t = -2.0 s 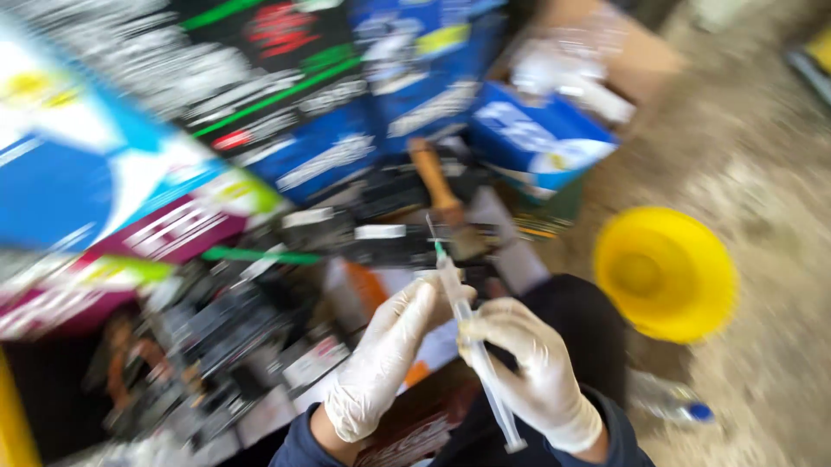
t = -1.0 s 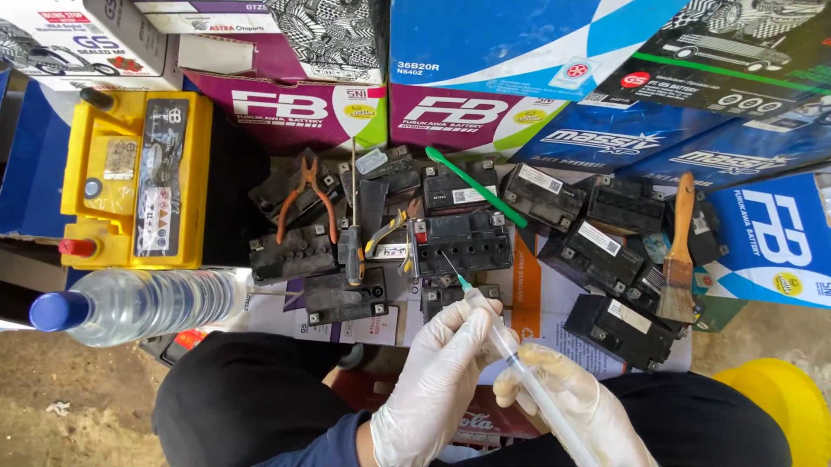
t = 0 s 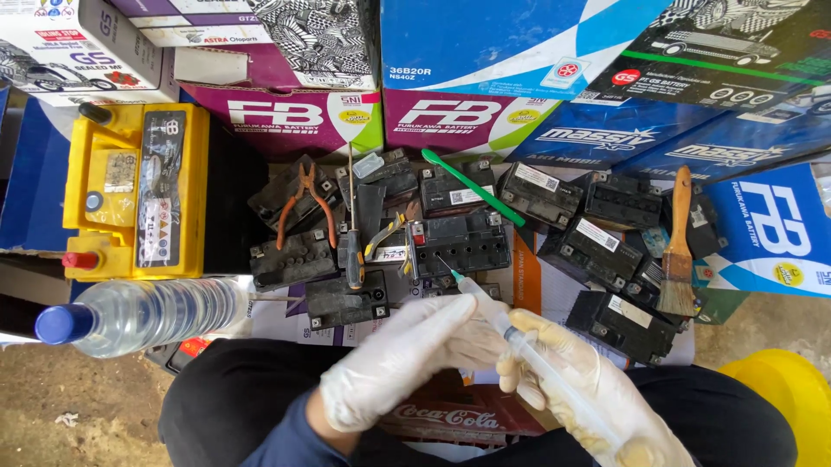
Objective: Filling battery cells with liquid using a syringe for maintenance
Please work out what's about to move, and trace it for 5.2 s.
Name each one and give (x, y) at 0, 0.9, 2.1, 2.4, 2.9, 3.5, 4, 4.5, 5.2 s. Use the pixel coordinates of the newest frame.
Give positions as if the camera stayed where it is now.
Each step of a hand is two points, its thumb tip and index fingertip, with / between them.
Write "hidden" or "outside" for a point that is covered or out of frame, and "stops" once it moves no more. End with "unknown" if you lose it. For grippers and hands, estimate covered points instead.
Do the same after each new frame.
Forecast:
clear plastic syringe with green needle hub: (536, 361) (566, 337) (554, 312) (554, 308) (544, 304) (567, 307) (544, 304) (530, 304) (509, 282)
left hand: (477, 300)/(515, 330) (414, 242)/(419, 216) stops
right hand: (544, 364)/(507, 325) (685, 395)/(527, 299) (663, 340)/(527, 283) (653, 330)/(526, 278) (639, 329)/(513, 275) (708, 336)/(542, 275) (663, 325)/(515, 276) (627, 324)/(502, 276) (585, 284)/(493, 258)

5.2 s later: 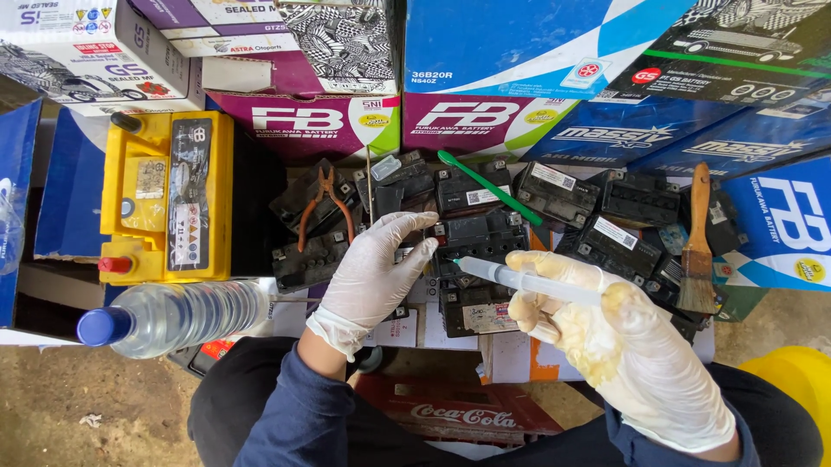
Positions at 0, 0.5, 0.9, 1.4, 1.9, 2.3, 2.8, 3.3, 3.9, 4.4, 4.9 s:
clear plastic syringe with green needle hub: (535, 284) (524, 275) (518, 267) (515, 260) (524, 258) (515, 243) (500, 210) (510, 220) (514, 225) stops
right hand: (615, 286)/(516, 260) (595, 271)/(509, 253) (587, 260)/(509, 249) (578, 253)/(503, 245) (598, 239)/(510, 243) (527, 245)/(501, 221) (517, 193)/(482, 158) (573, 172)/(525, 245) (575, 184)/(533, 238) (562, 191)/(519, 221) (561, 184)/(522, 211)

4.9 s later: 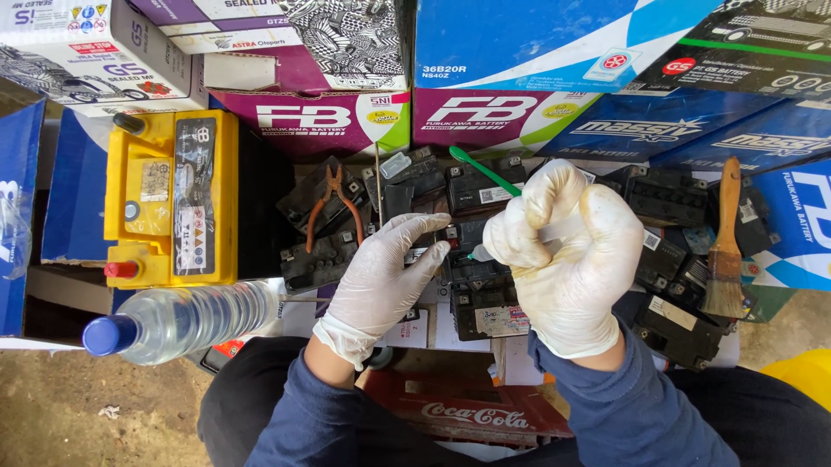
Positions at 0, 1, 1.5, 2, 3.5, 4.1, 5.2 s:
clear plastic syringe with green needle hub: (539, 233) (520, 225) (508, 221) (538, 233) (544, 232) (565, 202) (549, 198)
left hand: (445, 248)/(449, 222) (447, 247)/(449, 221) (447, 247)/(451, 221) (448, 247)/(450, 221) (448, 247)/(450, 221) (447, 246)/(449, 221) (480, 286)/(464, 215)
right hand: (585, 192)/(540, 219) (541, 194)/(499, 190) (536, 205)/(473, 194) (584, 189)/(526, 217) (542, 196)/(540, 207) (615, 194)/(580, 146) (589, 182)/(559, 163)

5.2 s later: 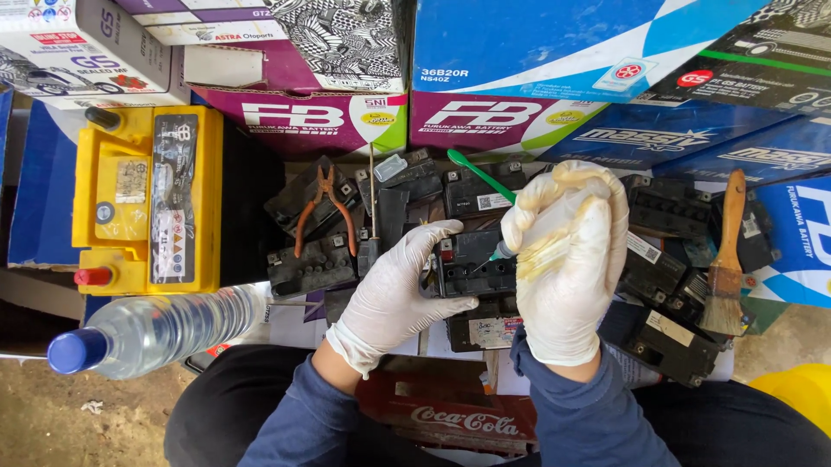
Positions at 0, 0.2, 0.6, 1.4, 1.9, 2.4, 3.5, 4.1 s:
clear plastic syringe with green needle hub: (552, 221) (551, 221) (556, 235) (550, 240) (551, 235) (541, 231) (550, 241) (530, 232)
small black battery with open cells and red terminal: (483, 263) (482, 262) (481, 261) (471, 249) (469, 243) (469, 242) (463, 240) (456, 240)
right hand: (596, 206)/(563, 183) (592, 217)/(565, 182) (599, 223)/(564, 209) (579, 226)/(542, 232) (599, 235)/(547, 230) (596, 221)/(542, 222) (601, 240)/(539, 243) (580, 218)/(521, 233)

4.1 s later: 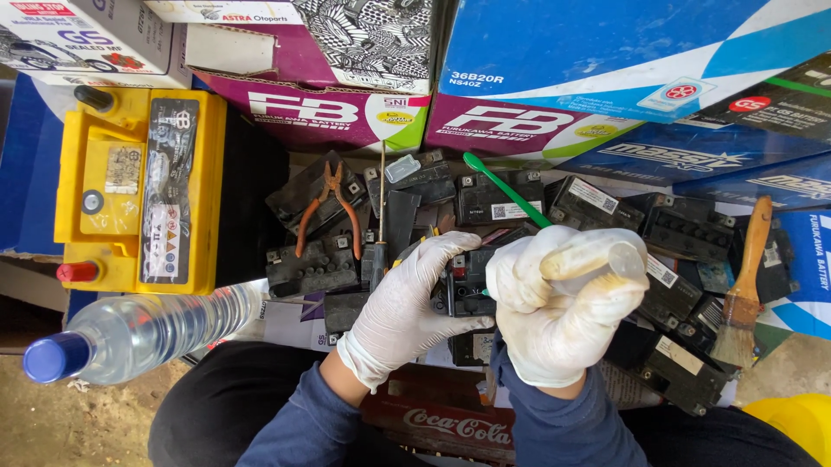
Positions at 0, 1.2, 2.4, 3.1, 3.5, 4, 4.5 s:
clear plastic syringe with green needle hub: (571, 279) (596, 285) (600, 286) (569, 287) (577, 284) (589, 289) (603, 287)
right hand: (635, 271)/(559, 276) (685, 288)/(628, 259) (684, 294)/(611, 273) (600, 307)/(574, 269) (618, 292)/(584, 255) (652, 314)/(598, 266) (678, 299)/(628, 252)

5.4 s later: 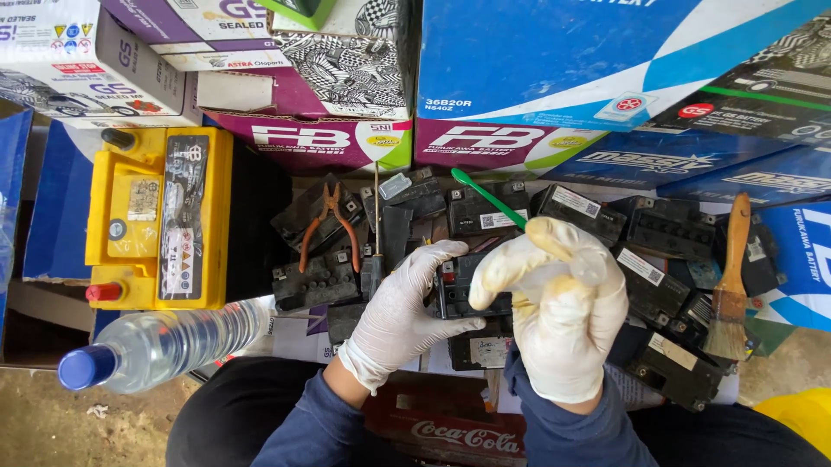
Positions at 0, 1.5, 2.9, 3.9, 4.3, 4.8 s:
clear plastic syringe with green needle hub: (545, 276) (586, 310) (534, 343) (544, 355) (546, 381) (530, 401)
small black battery with open cells and red terminal: (480, 285) (491, 288) (491, 294) (496, 290) stops
right hand: (569, 290)/(548, 234) (693, 310)/(612, 294) (551, 372)/(527, 320) (560, 392)/(515, 340) (626, 452)/(517, 356) outside/(501, 402)

